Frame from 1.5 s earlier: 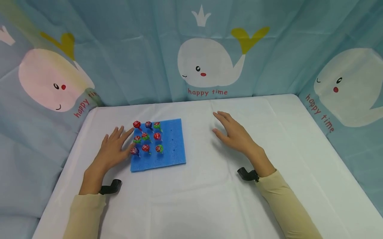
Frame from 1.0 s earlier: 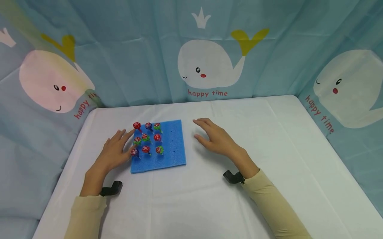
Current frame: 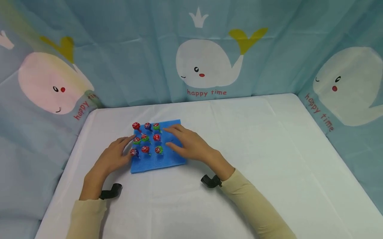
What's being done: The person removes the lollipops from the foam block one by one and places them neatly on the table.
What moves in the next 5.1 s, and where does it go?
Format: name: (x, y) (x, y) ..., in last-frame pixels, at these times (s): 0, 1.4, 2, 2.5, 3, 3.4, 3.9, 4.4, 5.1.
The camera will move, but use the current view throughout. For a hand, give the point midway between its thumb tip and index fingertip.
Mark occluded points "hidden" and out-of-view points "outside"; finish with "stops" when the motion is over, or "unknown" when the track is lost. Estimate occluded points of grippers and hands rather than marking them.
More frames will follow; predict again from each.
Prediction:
green wrapped lollipop: (159, 151) (159, 150) (158, 150) (158, 150) (158, 146) (167, 137) (181, 131) (187, 132) (191, 132)
right hand: (161, 139) (151, 153) (151, 154) (151, 153) (152, 149) (161, 139) (175, 131) (181, 133) (185, 134)

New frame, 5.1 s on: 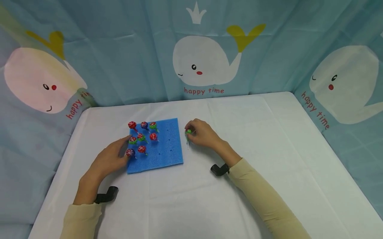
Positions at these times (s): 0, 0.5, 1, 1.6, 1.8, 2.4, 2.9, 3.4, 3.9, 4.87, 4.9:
right hand: (183, 133) (182, 134) (181, 132) (177, 129) (174, 129) (165, 133) (156, 135) (148, 138) (146, 141) stops

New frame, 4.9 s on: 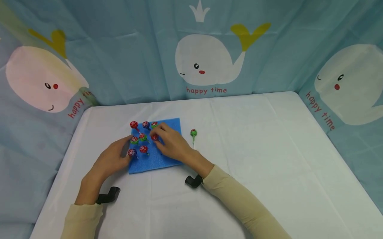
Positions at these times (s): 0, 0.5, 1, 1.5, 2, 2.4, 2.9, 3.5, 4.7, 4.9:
pink wrapped lollipop: (155, 137) (155, 136) (157, 132) (161, 130) (170, 128) (179, 126) (189, 125) (197, 125) (201, 130) (201, 130)
right hand: (147, 140) (147, 138) (149, 134) (154, 131) (164, 130) (173, 128) (184, 125) (191, 126) (196, 131) (195, 132)

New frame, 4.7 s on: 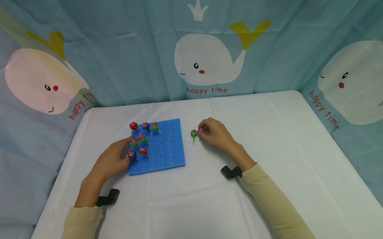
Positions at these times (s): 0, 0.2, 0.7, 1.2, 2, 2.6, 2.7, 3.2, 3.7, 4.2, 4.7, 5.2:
right hand: (196, 132) (195, 132) (195, 132) (195, 131) (187, 131) (172, 137) (169, 138) (155, 144) (142, 150) (138, 155) stops

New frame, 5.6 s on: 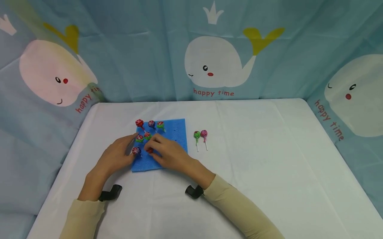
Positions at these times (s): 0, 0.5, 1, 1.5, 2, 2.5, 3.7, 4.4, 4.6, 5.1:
red lollipop with yellow stick: (150, 150) (150, 148) (151, 144) (157, 144) (168, 141) (183, 138) (204, 130) (211, 130) stops
right hand: (143, 154) (143, 152) (143, 148) (149, 147) (161, 143) (176, 140) (198, 132) (206, 131) stops

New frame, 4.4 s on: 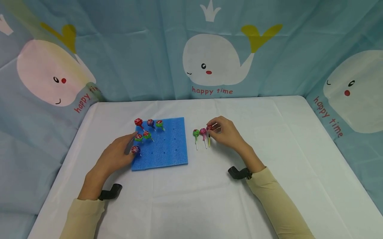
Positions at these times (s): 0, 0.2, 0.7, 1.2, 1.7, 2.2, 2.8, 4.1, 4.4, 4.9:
right hand: (205, 130) (205, 130) (205, 131) (204, 131) (204, 131) (205, 130) (204, 126) (195, 132) (192, 133) (182, 136)

